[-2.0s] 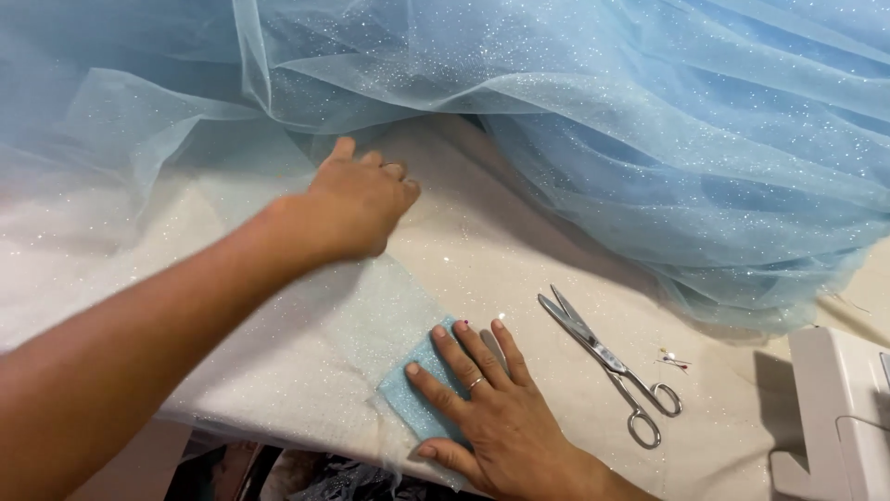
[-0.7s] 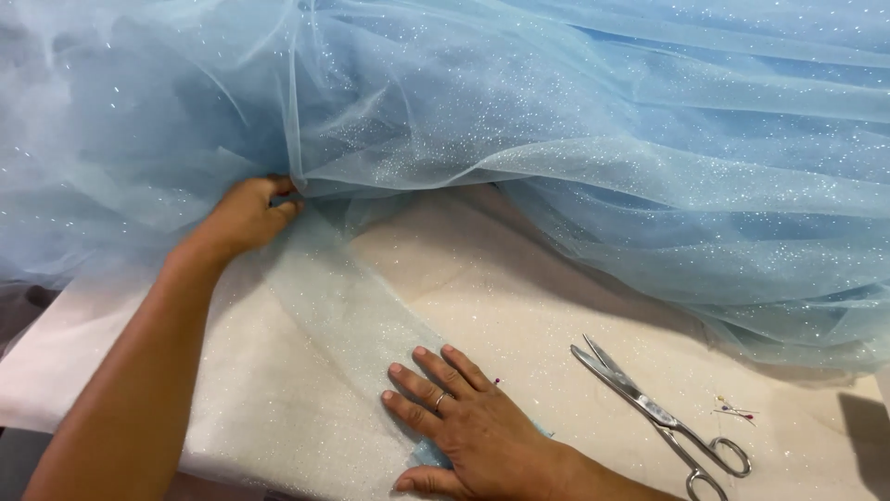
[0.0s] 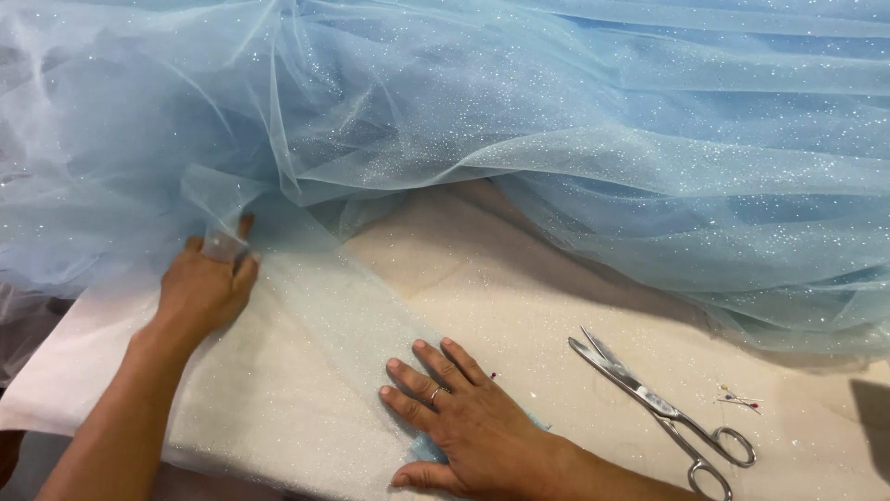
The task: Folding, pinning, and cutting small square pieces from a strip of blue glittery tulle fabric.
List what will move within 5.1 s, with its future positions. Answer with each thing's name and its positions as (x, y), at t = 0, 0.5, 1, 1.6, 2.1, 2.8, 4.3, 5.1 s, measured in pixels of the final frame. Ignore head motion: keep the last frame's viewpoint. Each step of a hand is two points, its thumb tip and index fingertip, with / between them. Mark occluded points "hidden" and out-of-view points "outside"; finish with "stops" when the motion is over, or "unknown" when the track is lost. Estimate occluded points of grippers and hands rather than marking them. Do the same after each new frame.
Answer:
silver scissors: (654, 402) (654, 402) (654, 402) (654, 402) (662, 407) (675, 422) outside outside
blue glittery tulle strip with folded square end: (466, 429) (472, 424) (474, 433) (483, 449) (483, 449) (486, 443) (488, 478) (492, 483)
left hand: (251, 253)/(249, 211) (226, 295)/(253, 266) (369, 296)/(356, 242) (325, 327)/(330, 279) outside outside outside outside
right hand: (394, 483)/(379, 391) (401, 480)/(381, 390) (400, 478)/(382, 389) (402, 454)/(384, 381) (693, 463)/(703, 441) (725, 490)/(709, 439) outside outside

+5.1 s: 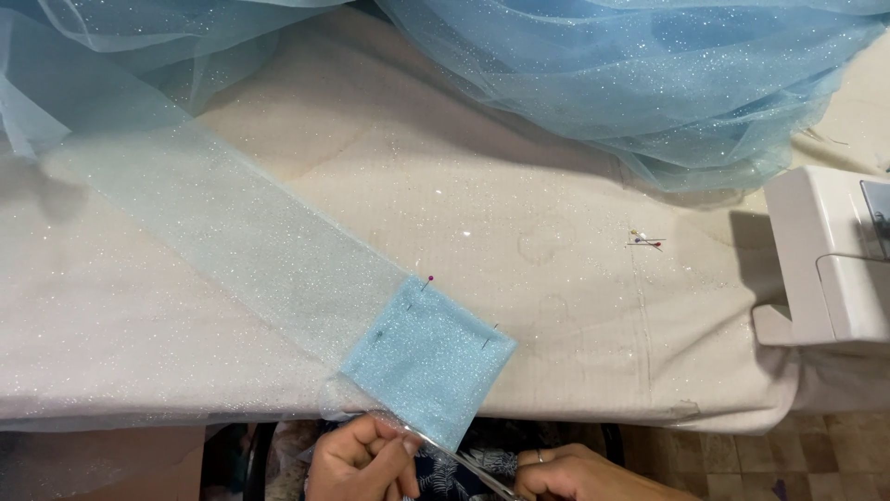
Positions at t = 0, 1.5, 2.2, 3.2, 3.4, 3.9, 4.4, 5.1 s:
silver scissors: (480, 473) (440, 450) (435, 442) (431, 436) (431, 435) (522, 383) (625, 325) (576, 255)
right hand: outside (484, 487)/(499, 490) (483, 479)/(502, 483) (473, 482)/(493, 482) (474, 482)/(498, 481) unknown

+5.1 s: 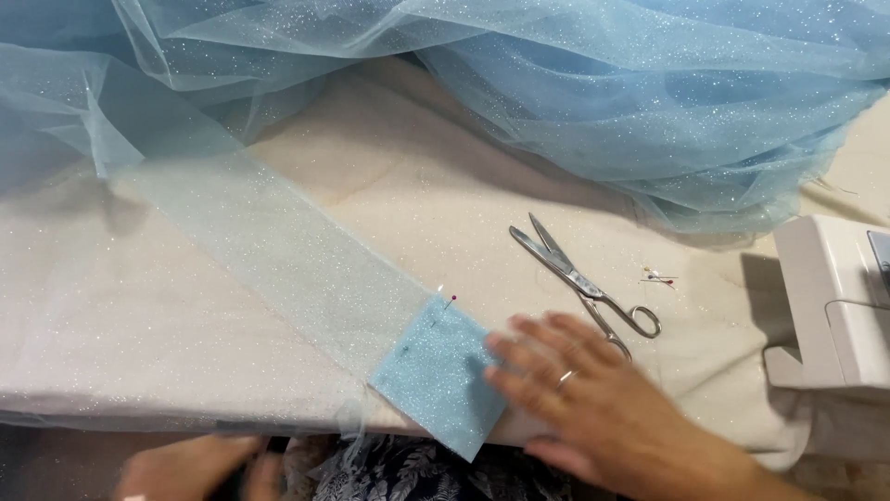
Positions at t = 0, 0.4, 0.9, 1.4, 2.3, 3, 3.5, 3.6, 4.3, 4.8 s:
blue glittery tulle strip with folded square end: (445, 376) (447, 377) (445, 367) (448, 375) (483, 413) (491, 412) (487, 410) (486, 411) (492, 413) (418, 357)
green-headed sewing pin: (510, 356) (510, 356) (510, 356) (510, 356) (510, 356) (510, 356) (540, 383) (542, 386) hidden hidden
left hand: (258, 480)/(263, 435) (425, 449)/(408, 389) (410, 404)/(392, 362) (439, 429)/(435, 405) (453, 439)/(453, 441) (459, 443)/(463, 433) (465, 445)/(478, 420) (465, 443)/(478, 422) (470, 445)/(476, 424) (396, 395)/(380, 355)
right hand: (527, 449)/(483, 368) (480, 440)/(473, 413) (476, 410)/(475, 392) (490, 420)/(473, 380) (531, 479)/(541, 418) (567, 364)/(547, 351) (550, 388)/(538, 376) (550, 392)/(551, 385) (564, 478)/(497, 357) (459, 353)/(460, 341)

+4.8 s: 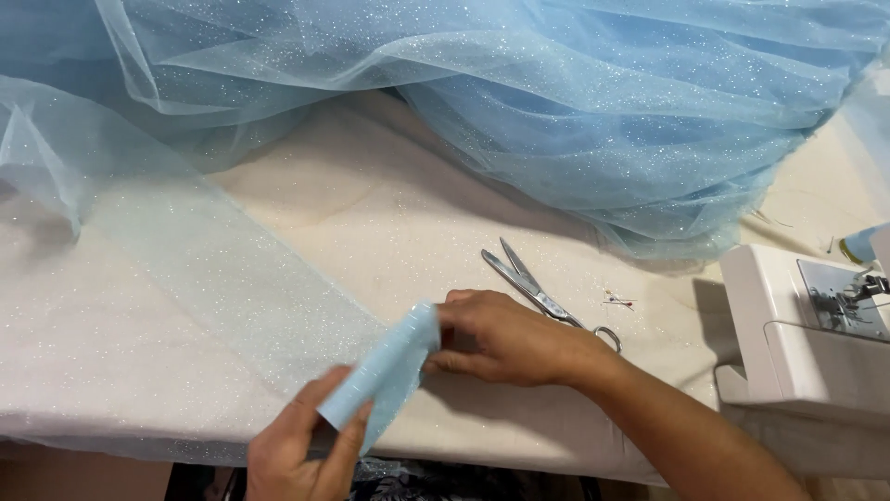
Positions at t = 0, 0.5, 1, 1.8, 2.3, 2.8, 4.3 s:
blue glittery tulle strip with folded square end: (387, 373) (353, 357) (346, 364) (349, 360) (337, 364) (340, 359) (345, 366)
left hand: (364, 411)/(349, 371) (348, 396)/(262, 305) (342, 423)/(268, 311) (294, 352)/(302, 345) (289, 384)/(292, 324) (315, 331)/(304, 307) (302, 311)/(331, 289)
right hand: (426, 368)/(428, 356) (403, 365)/(409, 332) (390, 366)/(401, 333) (391, 342)/(404, 326) (384, 352)/(404, 331) (381, 357)/(401, 329) (351, 436)/(325, 349)

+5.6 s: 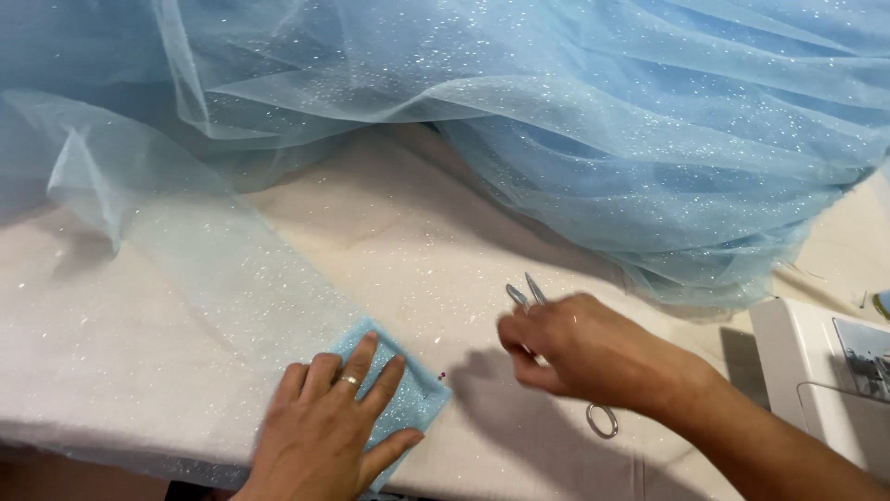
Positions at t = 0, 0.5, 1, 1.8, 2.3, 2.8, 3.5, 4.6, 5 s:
green-headed sewing pin: (512, 354) (372, 319) (367, 330) (371, 323) (378, 326) (382, 326) (385, 329) (374, 333) (374, 333)
left hand: (418, 436)/(400, 361) (420, 433)/(394, 362) (417, 436)/(393, 365) (354, 336)/(360, 303) (351, 344)/(354, 319) (354, 332)/(356, 321) (347, 340)/(360, 331) (329, 425)/(329, 371) (307, 429)/(308, 308)
right hand: (521, 353)/(532, 362) (400, 316)/(398, 324) (391, 329)/(392, 332) (381, 329)/(381, 325) (384, 331)/(390, 325) (386, 325)/(401, 330) (385, 319)/(395, 324) (571, 407)/(568, 364) (628, 435)/(616, 385)

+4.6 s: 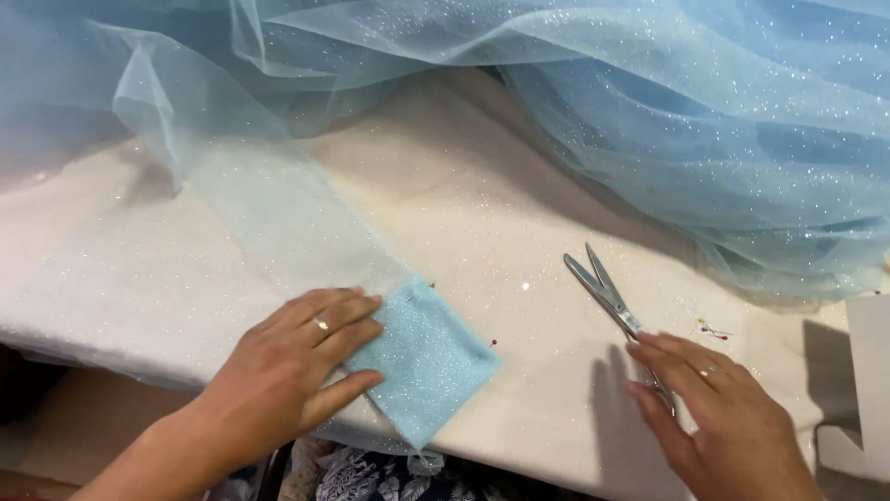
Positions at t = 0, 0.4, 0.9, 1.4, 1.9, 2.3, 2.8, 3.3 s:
silver scissors: (629, 323) (629, 323) (637, 331) (647, 378) (630, 475) (479, 500) outside (438, 491)
left hand: (381, 379)/(383, 325) (359, 380)/(364, 259) outside/(468, 394) (395, 486)/(399, 468) (368, 473)/(374, 484) (384, 492)/outside outside outside
right hand: (634, 389)/(635, 344) (688, 424)/(680, 370) (650, 411)/(663, 362) (648, 479)/(679, 407) outside outside outside outside

